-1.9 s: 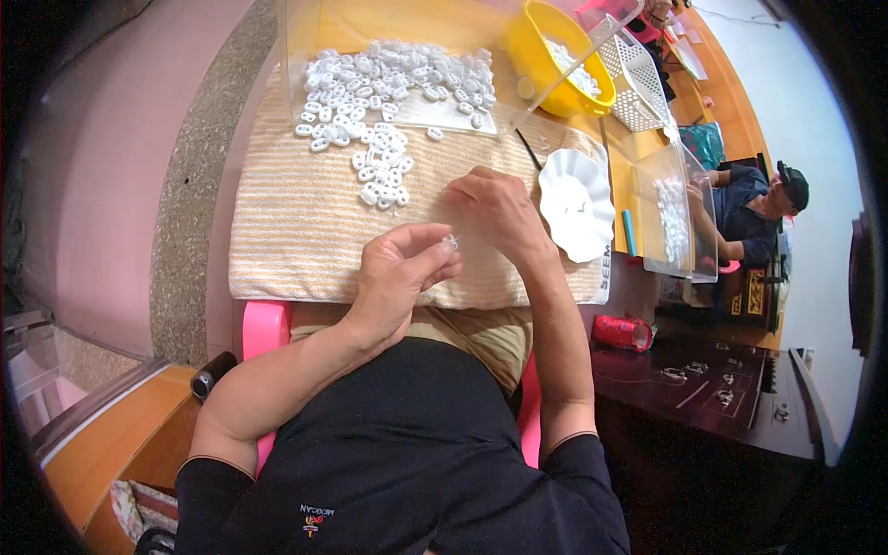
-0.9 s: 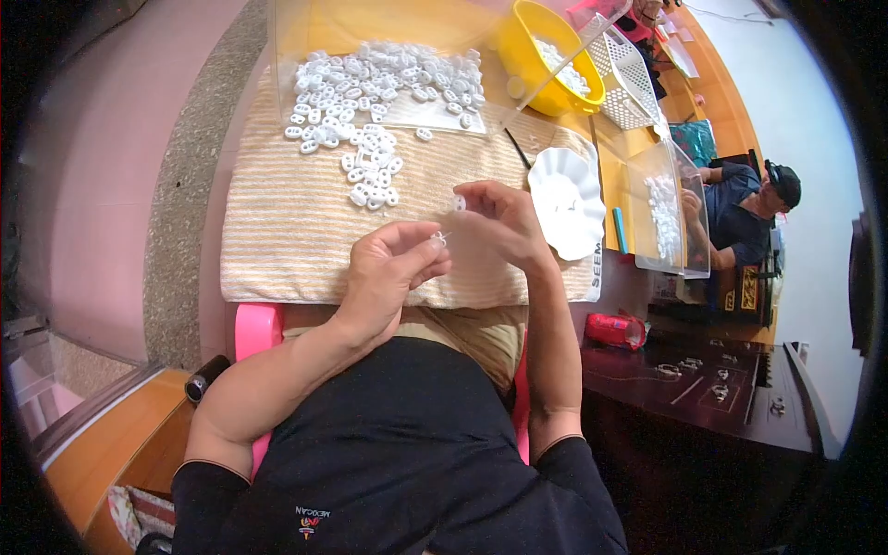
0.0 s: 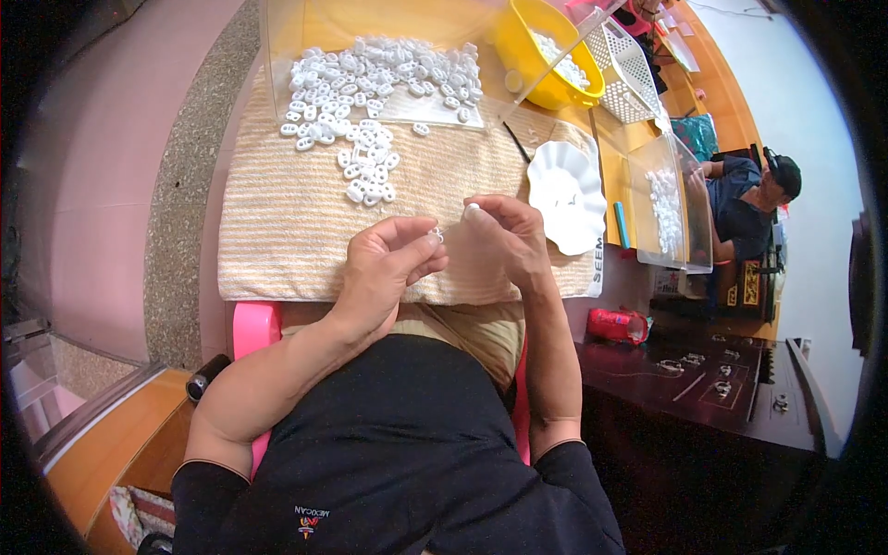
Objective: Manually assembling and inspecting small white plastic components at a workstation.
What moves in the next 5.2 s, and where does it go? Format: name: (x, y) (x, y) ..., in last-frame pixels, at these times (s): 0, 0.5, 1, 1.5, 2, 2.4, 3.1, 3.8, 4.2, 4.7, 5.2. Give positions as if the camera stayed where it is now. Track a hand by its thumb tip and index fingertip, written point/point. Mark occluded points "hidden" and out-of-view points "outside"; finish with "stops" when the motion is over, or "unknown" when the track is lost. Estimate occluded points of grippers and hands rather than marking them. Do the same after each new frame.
small white plastic plunger insert: (437, 233) (438, 235) (440, 238) (441, 240) (442, 243) (442, 244) (451, 244) hidden hidden hidden hidden
white oval two-hole plastic housing: (472, 210) (458, 226) (456, 231) (453, 235) (450, 239) (449, 241) (457, 242) (462, 246) (463, 254) (460, 254) (481, 227)
left hand: (432, 238)/(435, 227) (433, 238)/(436, 231) (435, 239)/(437, 232) (436, 242)/(440, 234) (440, 246)/(443, 237) (441, 246)/(442, 239) (443, 245)/(446, 237) (449, 249)/(452, 239) (454, 256)/(442, 256) (458, 256)/(447, 256) (448, 246)/(446, 251)
right hand: (473, 215)/(465, 203) (461, 236)/(455, 214) (458, 241)/(450, 219) (457, 243)/(447, 222) (455, 249)/(445, 226) (456, 251)/(445, 230) (462, 249)/(450, 229) (462, 259)/(451, 234) (463, 267)/(453, 245) (460, 268)/(452, 251) (479, 235)/(479, 225)

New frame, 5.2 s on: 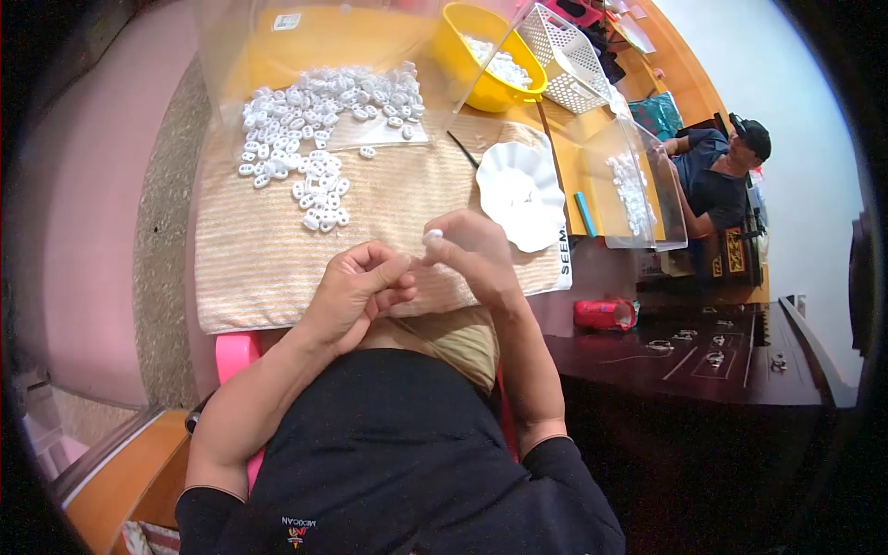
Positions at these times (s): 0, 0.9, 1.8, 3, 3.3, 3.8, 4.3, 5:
right hand: (431, 244)/(432, 236) (527, 102)/(528, 93) (414, 183)/(414, 170) (340, 192)/(333, 186) (346, 196)/(344, 191) (376, 175)/(374, 161) (411, 156)/(416, 131) (383, 122)/(377, 107)

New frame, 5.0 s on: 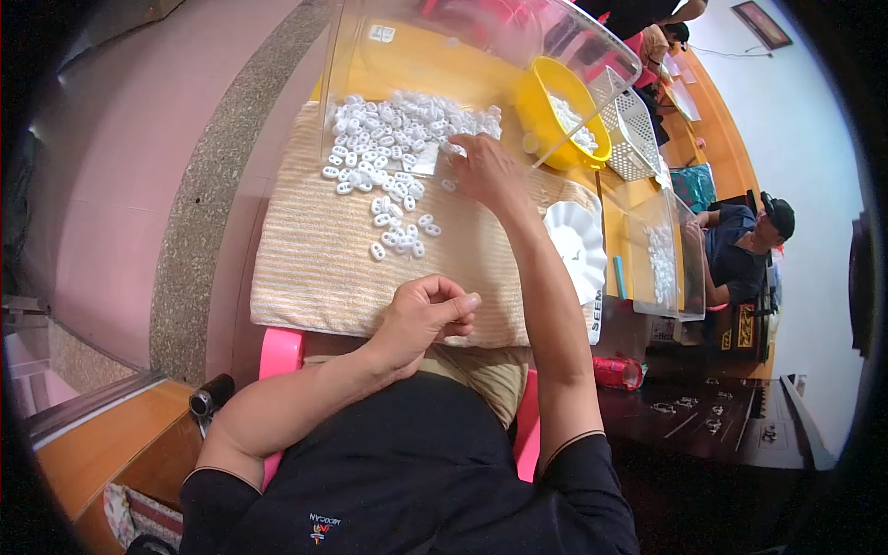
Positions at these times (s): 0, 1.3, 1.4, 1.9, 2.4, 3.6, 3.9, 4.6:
left hand: (472, 297)/(464, 302) (470, 300)/(462, 305) (471, 299)/(462, 305) (449, 272)/(451, 277) (459, 289)/(457, 287) (465, 306)/(465, 293) stops
right hand: (463, 159)/(458, 143) (446, 183)/(446, 183) (448, 185)/(448, 182) (460, 255)/(458, 251) (469, 299)/(467, 290) (571, 255)/(568, 247) (565, 256)/(561, 250) (505, 295)/(502, 288)

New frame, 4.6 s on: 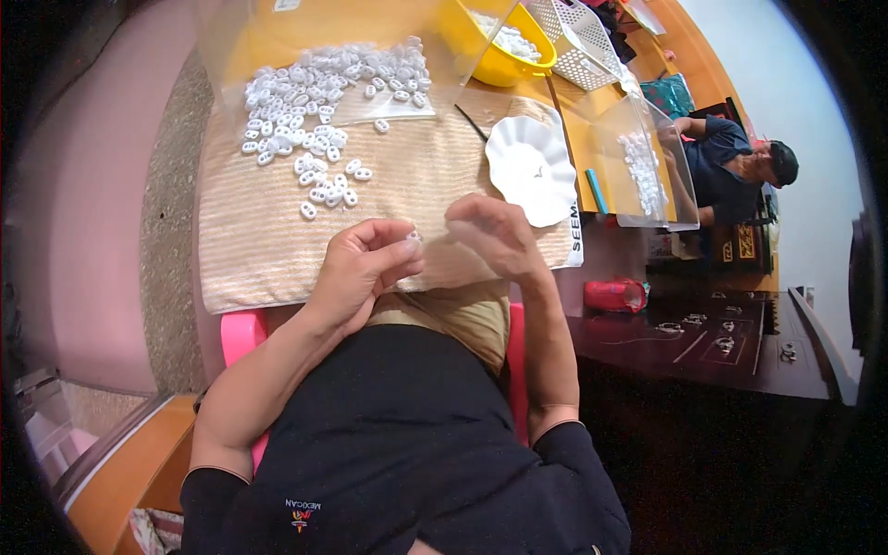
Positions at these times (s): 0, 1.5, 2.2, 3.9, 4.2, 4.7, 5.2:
right hand: (455, 227)/(451, 220) (428, 239)/(425, 239) (423, 245)/(420, 246) (406, 147)/(407, 136) (383, 128)/(397, 133) (416, 156)/(417, 150) (426, 166)/(425, 158)

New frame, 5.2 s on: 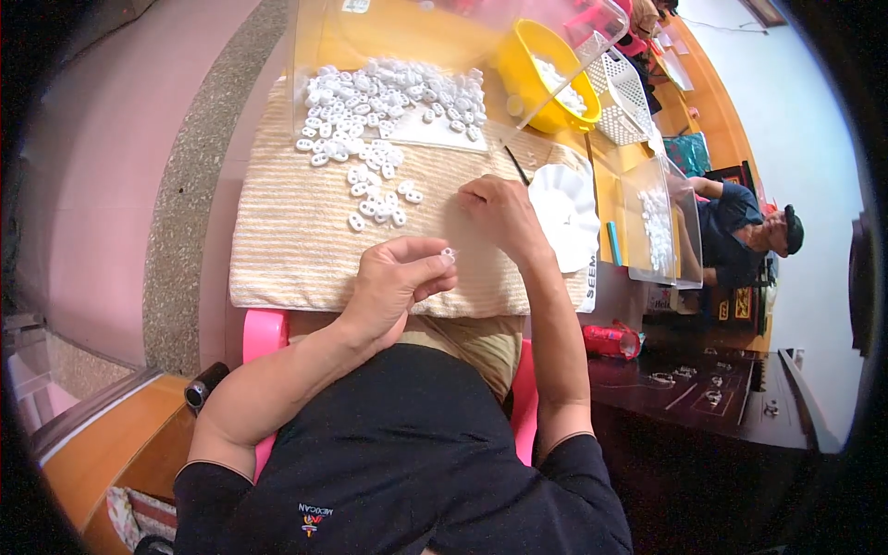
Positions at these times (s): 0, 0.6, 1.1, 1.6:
right hand: (470, 197)/(468, 189) (471, 214)/(468, 210) (486, 215)/(484, 203) (473, 219)/(474, 214)

